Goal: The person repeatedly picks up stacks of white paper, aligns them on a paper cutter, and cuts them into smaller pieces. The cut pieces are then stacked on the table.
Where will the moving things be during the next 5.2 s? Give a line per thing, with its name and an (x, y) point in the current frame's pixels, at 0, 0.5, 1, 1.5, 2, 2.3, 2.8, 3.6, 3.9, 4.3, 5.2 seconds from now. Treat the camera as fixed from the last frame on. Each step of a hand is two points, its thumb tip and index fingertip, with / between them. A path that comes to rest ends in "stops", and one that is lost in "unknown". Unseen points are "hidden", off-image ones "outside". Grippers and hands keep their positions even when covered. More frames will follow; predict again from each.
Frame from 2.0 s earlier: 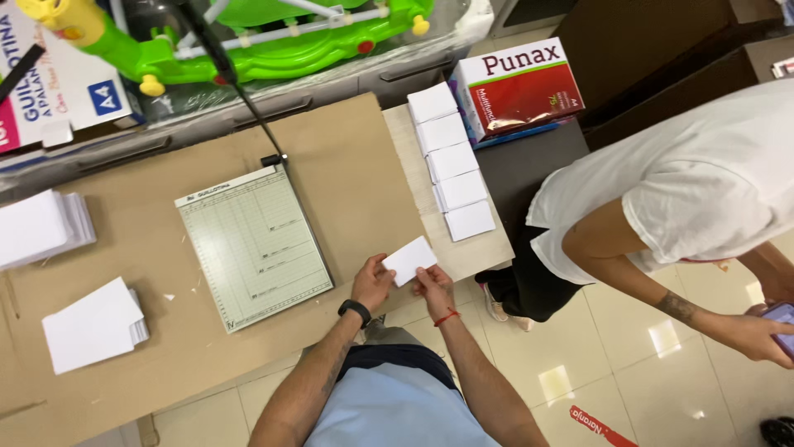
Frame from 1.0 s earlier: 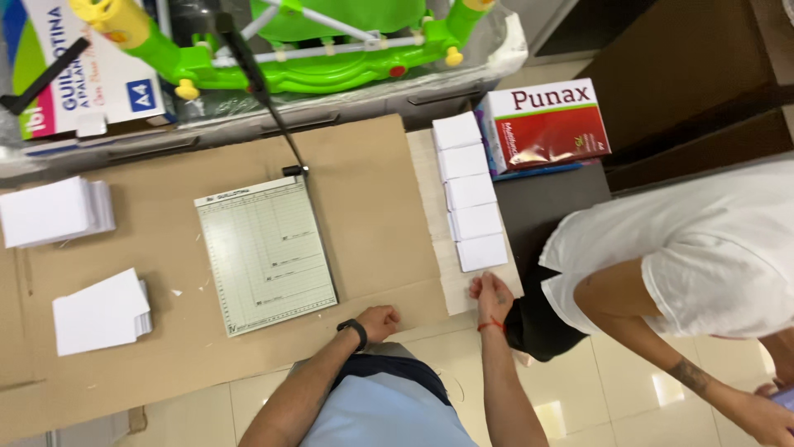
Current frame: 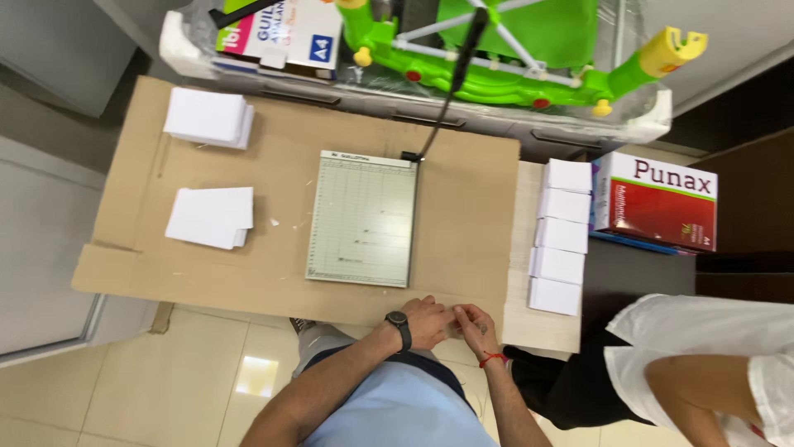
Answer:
bunch of white paper sheets: (211, 214) (211, 214) (211, 214) (221, 214) (222, 214) (228, 200) (225, 198) (163, 250) (152, 268) (156, 265) (159, 262)
left hand: (446, 335)/(447, 321) (315, 291)/(325, 283) (181, 353)/(186, 352) (170, 351)/(178, 351) (177, 346)/(185, 345) (168, 350)/(177, 350) (169, 345)/(177, 346) (168, 253)/(183, 246) (156, 264)/(168, 265) (161, 262)/(173, 264) (143, 258)/(181, 256)
right hand: (456, 307)/(451, 308) (320, 281)/(324, 283) (229, 232)/(225, 216) (225, 234)/(223, 221) (226, 230)/(217, 210) (223, 235)/(220, 220) (254, 198)/(286, 187) (190, 274)/(200, 277) (214, 250)/(212, 230) (213, 250)/(213, 228) (175, 285)/(181, 278)

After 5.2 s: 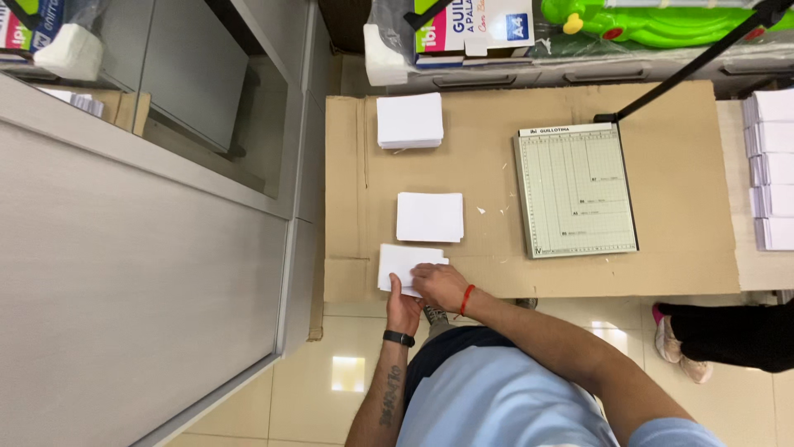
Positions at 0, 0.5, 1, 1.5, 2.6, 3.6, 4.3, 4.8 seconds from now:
bunch of white paper sheets: (411, 269) (406, 281) (409, 280) (411, 276) (620, 219) (618, 204) (642, 198) (621, 225)
left hand: (392, 268)/(413, 261) (405, 277)/(401, 281) (407, 278)/(402, 280) (410, 274)/(406, 264) (610, 222)/(618, 214) (625, 213)/(625, 199) (640, 212)/(630, 209) (605, 228)/(600, 228)
right hand: (416, 289)/(418, 282) (433, 239)/(430, 220) (432, 247)/(437, 228) (443, 241)/(439, 238) (637, 217)/(636, 209) (626, 206)/(619, 191) (639, 205)/(638, 209) (641, 225)/(639, 228)

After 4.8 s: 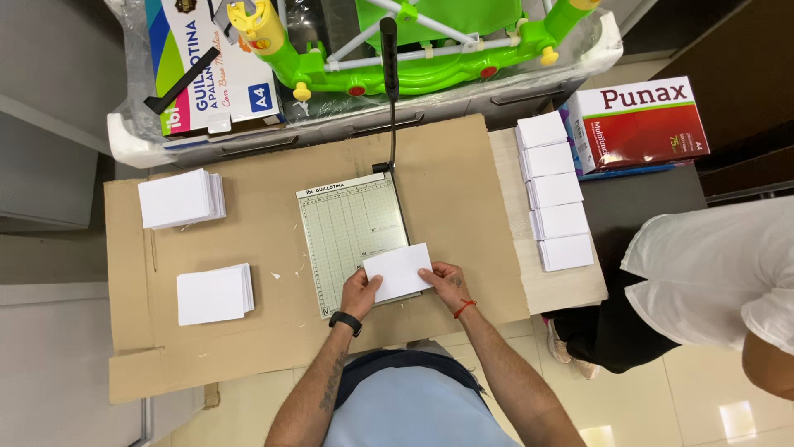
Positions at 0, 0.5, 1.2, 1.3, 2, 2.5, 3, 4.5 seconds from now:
bunch of white paper sheets: (398, 271) (409, 264) (410, 255) (411, 253) (406, 221) (405, 214) (406, 209) (406, 207)
left hand: (381, 277)/(381, 276) (384, 282)/(374, 264) (397, 278)/(409, 256) (396, 273)/(409, 250) (395, 241)/(402, 217) (397, 232)/(399, 216) (396, 227)/(401, 212) (397, 224)/(401, 212)
right hand: (415, 268)/(417, 270) (425, 262)/(427, 263) (427, 256)/(429, 259) (427, 253)/(429, 255) (424, 220)/(426, 221) (422, 216)/(427, 218) (419, 213)/(425, 223) (418, 211)/(423, 218)

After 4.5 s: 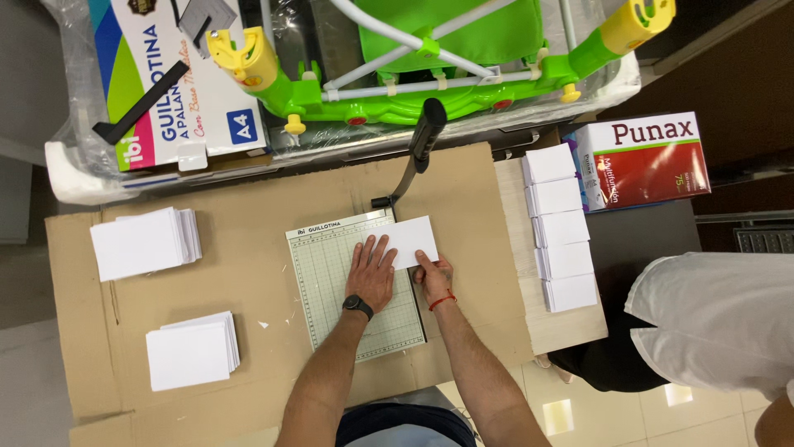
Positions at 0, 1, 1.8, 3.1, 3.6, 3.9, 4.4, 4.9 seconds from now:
bunch of white paper sheets: (402, 243) (409, 241) (406, 250) (400, 240) (415, 237) (433, 250) (495, 360) (477, 320)
black paper cutter blade arm: (418, 159) (418, 159) (414, 295) (403, 146) stops
left hand: (394, 265)/(397, 250) (402, 258)/(405, 234) (395, 263)/(401, 244) (391, 260)/(397, 237) (413, 242)/(412, 214) (421, 266)/(428, 232) (480, 364)/(493, 337) (457, 312)/(465, 303)
right hand: (415, 246)/(420, 253) (406, 135)/(438, 83) (428, 382)/(436, 377) (400, 257)/(403, 254) (432, 252)/(439, 253) (474, 316)/(473, 318) (491, 367)/(489, 371) (482, 326)/(486, 312)

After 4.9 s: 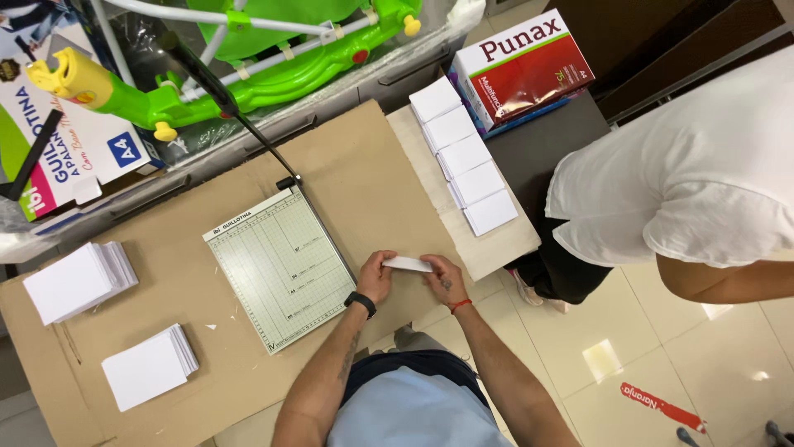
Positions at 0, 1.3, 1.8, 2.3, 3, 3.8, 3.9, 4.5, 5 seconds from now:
bunch of white paper sheets: (408, 263) (492, 217) (489, 212) (489, 212) (493, 204) stops
left hand: (392, 263)/(397, 252) (417, 294)/(419, 284) (418, 295)/(419, 286) (417, 293)/(418, 286) (428, 325)/(428, 304) (252, 425)/(257, 415) outside/(237, 445) outside outside
right hand: (420, 269)/(420, 255) (500, 223)/(501, 227) (495, 222)/(506, 223) (477, 216)/(491, 197) (408, 294)/(407, 290) (212, 374)/(228, 363) (191, 374)/(199, 365) (182, 361)/(175, 352) (186, 375)/(169, 354)

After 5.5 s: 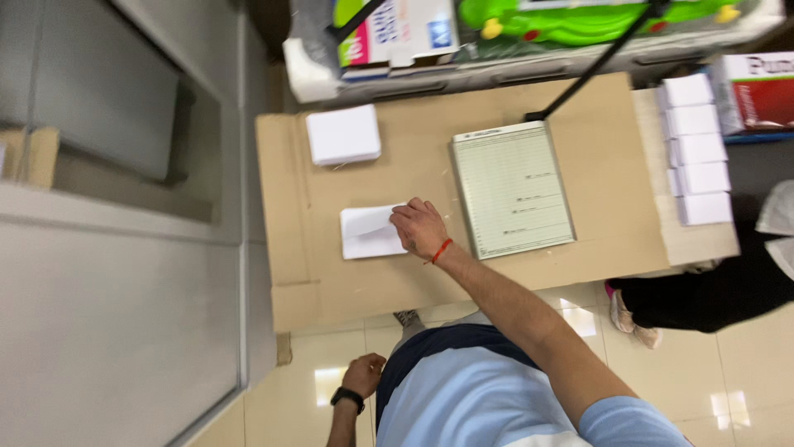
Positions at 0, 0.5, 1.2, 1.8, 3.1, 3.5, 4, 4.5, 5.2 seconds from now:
bunch of white paper sheets: (376, 222) (488, 239) (556, 201) (566, 201) (576, 143) (570, 146) (567, 145) (568, 146) (588, 133)
left hand: (384, 363)/(392, 360) (458, 247)/(459, 225) (523, 215)/(528, 204) (532, 211)/(536, 202) (551, 166)/(554, 151) (552, 166)/(553, 152) (549, 168)/(549, 154) (551, 168)/(550, 154) (566, 155)/(565, 138)
right hand: (401, 226)/(395, 218) (509, 238)/(500, 235) (562, 208)/(557, 198) (571, 202)/(565, 195) (575, 148)/(575, 149) (570, 154)/(570, 156) (569, 151)/(568, 154) (570, 150)/(569, 152) (643, 75)/(637, 82)

